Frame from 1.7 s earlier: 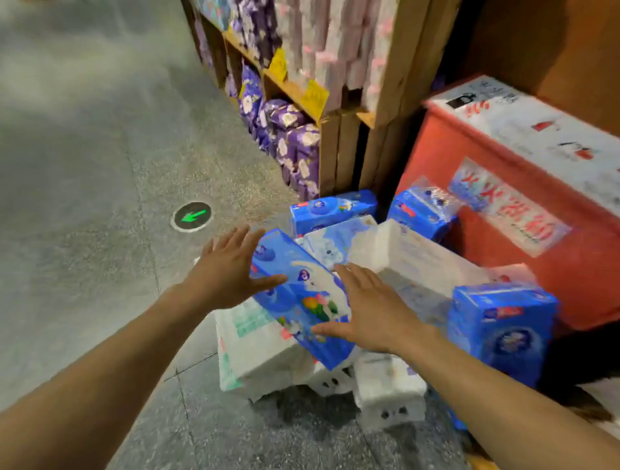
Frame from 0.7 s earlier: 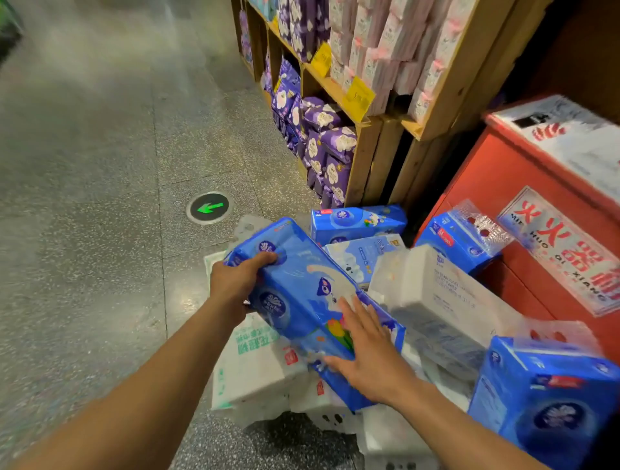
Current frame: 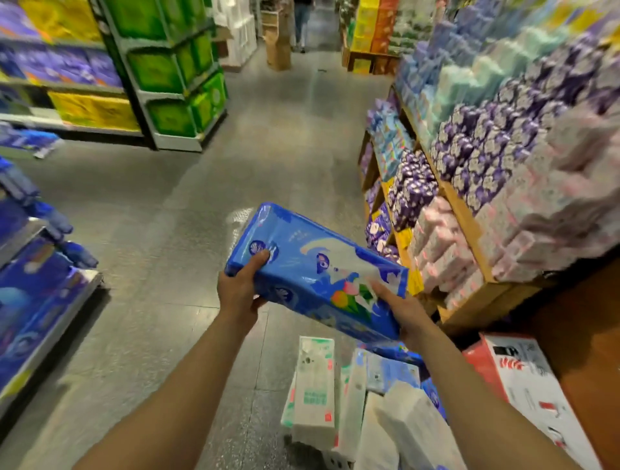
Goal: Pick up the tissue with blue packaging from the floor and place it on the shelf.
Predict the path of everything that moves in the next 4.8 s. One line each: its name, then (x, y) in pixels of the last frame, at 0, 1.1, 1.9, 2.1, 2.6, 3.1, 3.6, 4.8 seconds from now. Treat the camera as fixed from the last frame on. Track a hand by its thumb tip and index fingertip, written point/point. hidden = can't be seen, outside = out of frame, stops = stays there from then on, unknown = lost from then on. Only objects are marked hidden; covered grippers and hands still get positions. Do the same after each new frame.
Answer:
blue tissue pack with white cat and tulips: (318, 273) (97, 102) (36, 30) (13, 23) outside outside outside outside
left hand: (270, 256)/(260, 252) (48, 101)/(50, 118) outside outside outside outside outside outside
right hand: (371, 286)/(368, 288) (129, 86)/(135, 89) (58, 18)/(62, 20) (32, 10)/(38, 15) outside outside outside outside

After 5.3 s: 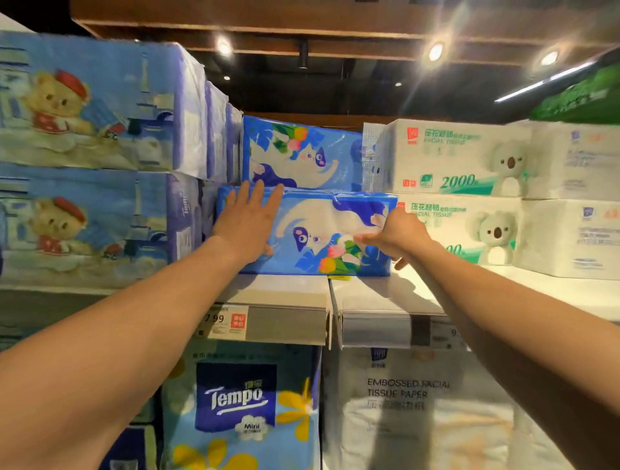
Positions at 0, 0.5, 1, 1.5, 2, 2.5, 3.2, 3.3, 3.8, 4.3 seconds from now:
left hand: (275, 247)/(277, 180) (280, 249)/(273, 180) (324, 271)/(301, 176) outside/(467, 268) unknown
right hand: (353, 239)/(385, 238) (349, 236)/(391, 219) (363, 264)/(390, 187) outside unknown

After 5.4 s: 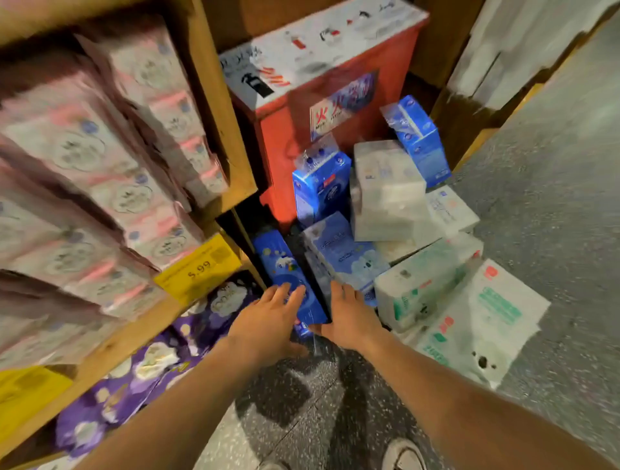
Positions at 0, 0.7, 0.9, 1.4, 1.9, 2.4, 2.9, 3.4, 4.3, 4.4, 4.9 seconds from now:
blue tissue pack with white cat and tulips: (288, 276) (301, 291) (333, 303) hidden hidden hidden hidden hidden hidden hidden hidden
left hand: (309, 347)/(303, 277) (282, 346)/(289, 288) (310, 349)/(320, 270) unknown
right hand: (307, 323)/(335, 276) (308, 321)/(328, 285) (365, 338)/(371, 291) unknown

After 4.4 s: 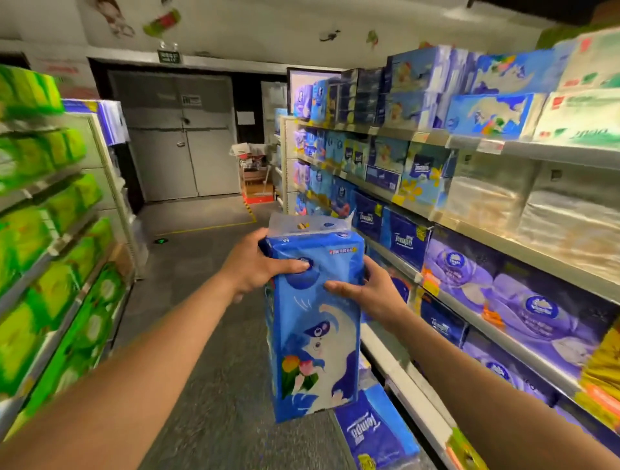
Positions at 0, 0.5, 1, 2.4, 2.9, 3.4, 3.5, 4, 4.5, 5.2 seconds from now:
blue tissue pack with white cat and tulips: (314, 323) (297, 197) (326, 151) (470, 69) (491, 65) (495, 73) (495, 73) (486, 74) (476, 79) (476, 79)
left hand: (308, 268)/(291, 241) (281, 171)/(275, 171) (306, 139)/(306, 140) (446, 74)/(446, 69) (470, 66)/(455, 53) (475, 95)/(478, 77) (478, 98)/(479, 78) (470, 106)/(472, 83) (454, 114)/(458, 92) (424, 171)/(467, 157)
right hand: (330, 287)/(339, 261) (320, 225)/(329, 217) (354, 171)/(359, 172) (500, 56)/(516, 47) (522, 49)/(538, 45) (520, 69)/(558, 56) (519, 76)/(561, 56) (505, 88)/(549, 58) (466, 115)/(494, 95) (436, 180)/(489, 177)

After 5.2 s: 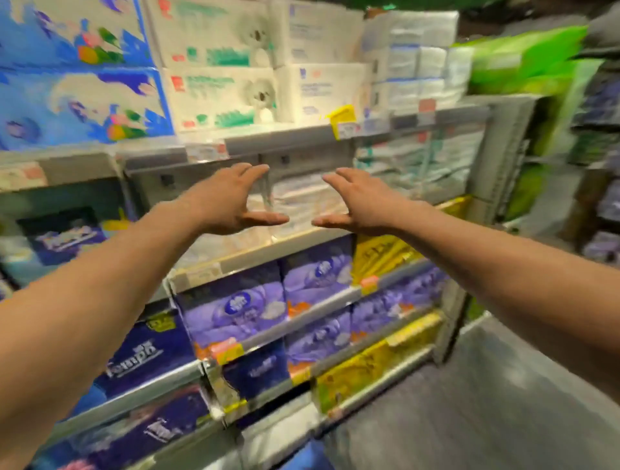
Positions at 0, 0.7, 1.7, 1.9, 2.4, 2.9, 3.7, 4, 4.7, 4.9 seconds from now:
left hand: (293, 218)/(265, 169) outside outside outside outside outside outside outside outside outside
right hand: (309, 221)/(327, 181) outside outside outside outside outside outside outside outside outside

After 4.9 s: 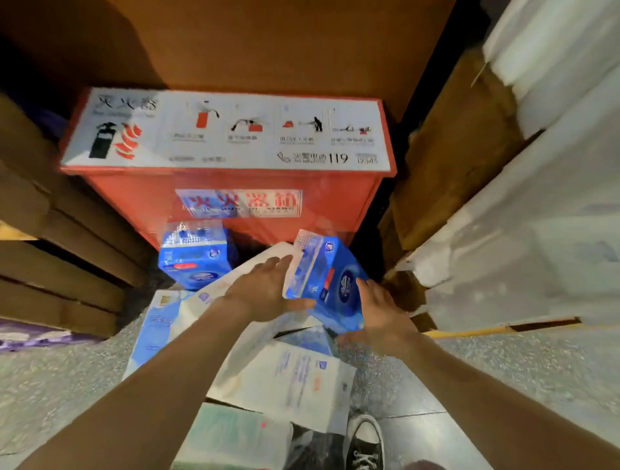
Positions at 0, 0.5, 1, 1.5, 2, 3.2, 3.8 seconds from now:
blue Vinda tissue pack with large round logo: (331, 283) (337, 280) (288, 270) hidden hidden hidden hidden
left hand: (320, 299)/(288, 250) (335, 292)/(315, 239) (248, 301)/(214, 187) unknown
right hand: (328, 329)/(361, 279) (318, 310)/(353, 276) (285, 343)/(325, 241) unknown

